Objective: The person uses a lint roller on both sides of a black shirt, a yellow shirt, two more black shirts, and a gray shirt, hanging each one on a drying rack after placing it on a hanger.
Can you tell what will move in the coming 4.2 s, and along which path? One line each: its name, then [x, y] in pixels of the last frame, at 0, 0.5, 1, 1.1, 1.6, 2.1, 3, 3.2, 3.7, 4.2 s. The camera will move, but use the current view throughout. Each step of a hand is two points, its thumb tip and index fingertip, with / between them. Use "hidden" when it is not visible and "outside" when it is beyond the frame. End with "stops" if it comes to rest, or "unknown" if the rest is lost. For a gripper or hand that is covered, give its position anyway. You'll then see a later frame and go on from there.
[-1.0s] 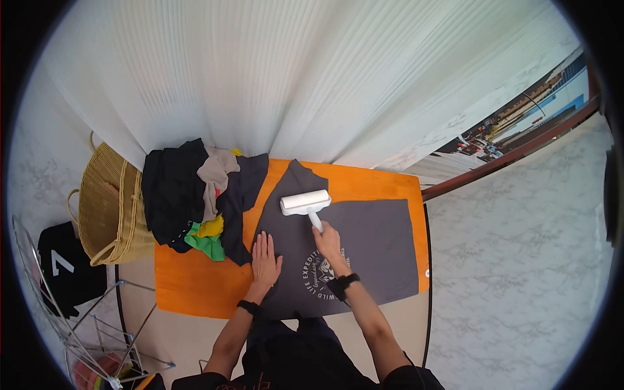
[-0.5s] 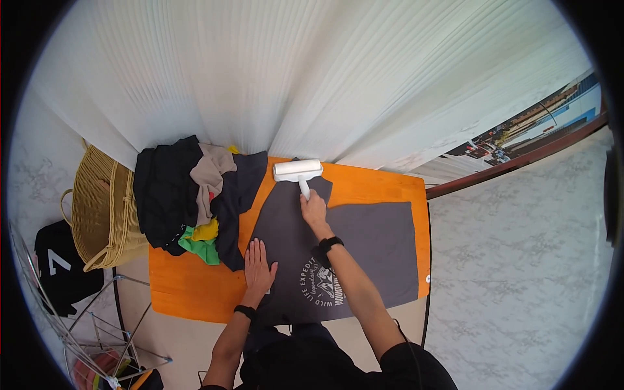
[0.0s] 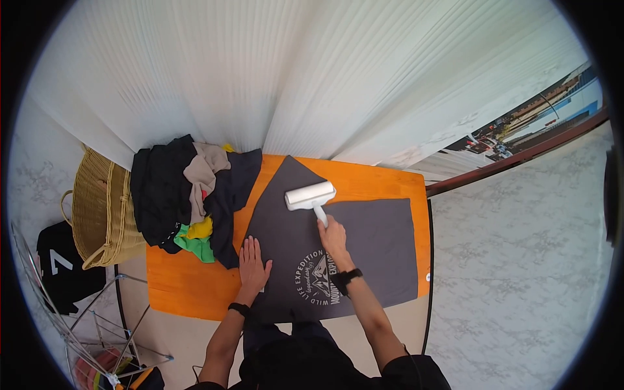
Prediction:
white lint roller: [312, 198] [309, 195] [322, 220] [336, 223] [353, 224] [361, 219] stops
right hand: [319, 219]/[325, 219] [321, 214]/[327, 214] [341, 234]/[344, 230] [354, 237]/[357, 234] [371, 242]/[373, 239] [392, 246]/[400, 238] [347, 345]/[347, 345] [349, 339]/[347, 338] [361, 314]/[363, 314] [362, 242]/[371, 229]

